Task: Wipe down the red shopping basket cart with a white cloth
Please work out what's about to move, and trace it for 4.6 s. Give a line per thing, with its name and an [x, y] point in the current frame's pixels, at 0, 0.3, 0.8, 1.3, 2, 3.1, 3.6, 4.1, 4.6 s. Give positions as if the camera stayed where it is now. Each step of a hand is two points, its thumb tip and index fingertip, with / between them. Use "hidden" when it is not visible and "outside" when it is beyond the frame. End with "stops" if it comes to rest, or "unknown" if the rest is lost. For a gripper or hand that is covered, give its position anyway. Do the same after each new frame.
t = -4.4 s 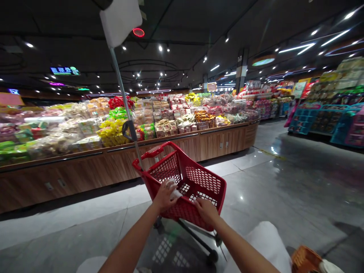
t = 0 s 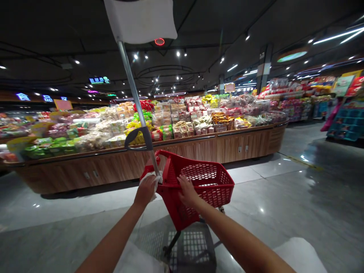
red shopping cart with flag: [191, 186] [194, 188] [201, 182] [203, 179] [203, 180] [196, 179] [194, 179] stops
white cloth: [151, 179] [162, 183] [183, 186] [182, 160] [193, 163] [191, 170] [181, 170] [179, 175] [193, 171]
left hand: [155, 182]/[160, 178] [155, 187]/[164, 181] [186, 192]/[186, 187] [181, 163]/[183, 159] [192, 169]/[196, 166] [203, 171]/[201, 173] [188, 174]/[189, 173] [181, 166]/[182, 168] [200, 173]/[198, 172]
right hand: [181, 193]/[178, 177] [169, 193]/[168, 180] [190, 182]/[193, 186] [209, 175]/[211, 165] [201, 177]/[206, 180] [210, 178]/[210, 182] [211, 177]/[211, 181] [207, 178]/[208, 181] [206, 177]/[207, 181]

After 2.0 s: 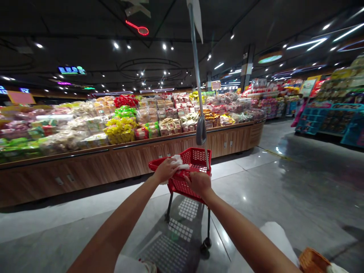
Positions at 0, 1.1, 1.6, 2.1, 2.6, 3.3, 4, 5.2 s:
red shopping cart with flag: [188, 178] [181, 178] [178, 178] [178, 178] [178, 178] [175, 180] [175, 181] [172, 183]
white cloth: [178, 162] [175, 169] [165, 170] [163, 176] [177, 170] [159, 169] hidden [153, 172]
left hand: [177, 168]/[181, 165] [187, 169]/[186, 172] [171, 174]/[173, 173] [165, 165]/[167, 167] [184, 172]/[182, 171] [160, 173]/[162, 172] unknown
right hand: [185, 176]/[190, 178] [194, 176]/[194, 180] [195, 175]/[195, 180] [191, 176]/[192, 180] [191, 176]/[191, 180] [190, 176]/[192, 180] [189, 175]/[190, 180] [187, 176]/[189, 181]

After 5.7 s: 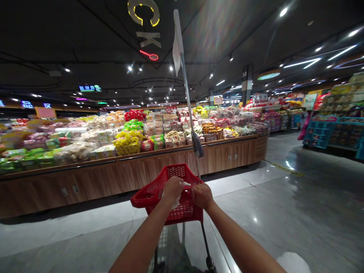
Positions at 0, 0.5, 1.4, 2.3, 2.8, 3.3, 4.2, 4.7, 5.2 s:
red shopping cart with flag: [175, 196] [177, 196] [182, 195] [182, 199] stops
white cloth: [181, 190] [151, 188] [183, 193] [180, 196] [198, 194] [210, 207] [205, 211] [200, 211] [186, 215]
left hand: [181, 184]/[182, 186] [153, 192]/[154, 194] [183, 190]/[184, 193] [180, 193]/[182, 200] [200, 197]/[202, 189] [215, 208]/[211, 193] [207, 203]/[207, 198] [201, 205]/[200, 197] [185, 210]/[190, 205]
right hand: [191, 189]/[193, 195] [196, 185]/[196, 191] [190, 194]/[191, 199] [207, 198]/[210, 209] [207, 192]/[208, 195] [214, 195]/[215, 198] [217, 194]/[217, 196] stops

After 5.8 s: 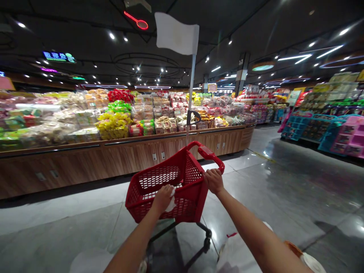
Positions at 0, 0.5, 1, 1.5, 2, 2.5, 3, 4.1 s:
red shopping cart with flag: [172, 187] [168, 188] [175, 189] [177, 187] [175, 187] [181, 180] [186, 180] [192, 178]
white cloth: [171, 200] [196, 192] [157, 207] [162, 206] [183, 199] [156, 212] [169, 205] [185, 201]
left hand: [172, 194]/[175, 190] [197, 183]/[197, 178] [160, 199]/[162, 194] [162, 203]/[165, 196] [182, 192]/[183, 187] [156, 208]/[160, 202] [166, 211]/[173, 203] [186, 211]/[190, 207]
right hand: [204, 174]/[204, 177] [201, 174]/[202, 177] [203, 176]/[202, 178] [190, 189]/[188, 189] [189, 188]/[188, 189] [193, 183]/[191, 182] [187, 206]/[179, 200] [187, 215]/[190, 212]

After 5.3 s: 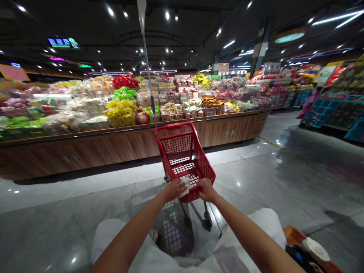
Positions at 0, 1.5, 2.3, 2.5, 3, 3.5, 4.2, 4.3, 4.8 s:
red shopping cart with flag: [185, 163] [167, 170] [167, 168] [168, 169] [170, 169] [180, 171] [192, 166] [194, 165] [199, 163]
white cloth: [185, 186] [187, 178] [185, 177] [168, 173] [172, 169] [155, 166] [161, 158] [166, 161] [178, 152]
left hand: [183, 192]/[188, 189] [189, 183]/[192, 178] [187, 181]/[188, 176] [167, 175]/[170, 173] [173, 174]/[176, 171] [144, 177]/[154, 177] [166, 168]/[169, 162] [169, 170]/[172, 164] [179, 160]/[182, 157]
right hand: [200, 193]/[196, 189] [196, 184]/[194, 184] [196, 183]/[195, 183] [199, 182]/[197, 182] [185, 180]/[180, 175] [197, 177]/[191, 169] [170, 166]/[172, 163] [175, 164]/[178, 165] [200, 164]/[200, 168]

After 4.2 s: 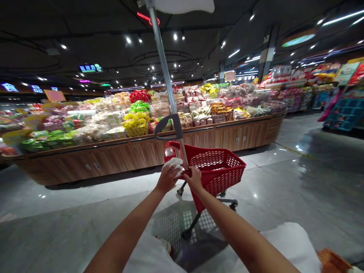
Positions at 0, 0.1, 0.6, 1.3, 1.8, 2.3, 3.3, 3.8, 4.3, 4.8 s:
red shopping cart with flag: [205, 173] [207, 172] [213, 170] [209, 164] [204, 168] [201, 169] [195, 170] stops
white cloth: [175, 165] [180, 168] [191, 159] [194, 155] [195, 161] [194, 161] [177, 175] [198, 167] [181, 162] [189, 168]
left hand: [180, 175]/[182, 169] [183, 177]/[186, 171] [192, 167]/[195, 164] [192, 159]/[196, 156] [202, 161]/[203, 160] [203, 164]/[202, 154] [180, 161]/[182, 164] [202, 163]/[204, 162] [184, 166]/[187, 164] [188, 160]/[191, 162]
right hand: [183, 173]/[185, 170] [189, 171]/[191, 172] [214, 171]/[214, 175] [205, 163]/[208, 167] [210, 169]/[210, 169] [213, 170]/[213, 174] [211, 168]/[211, 172] stops

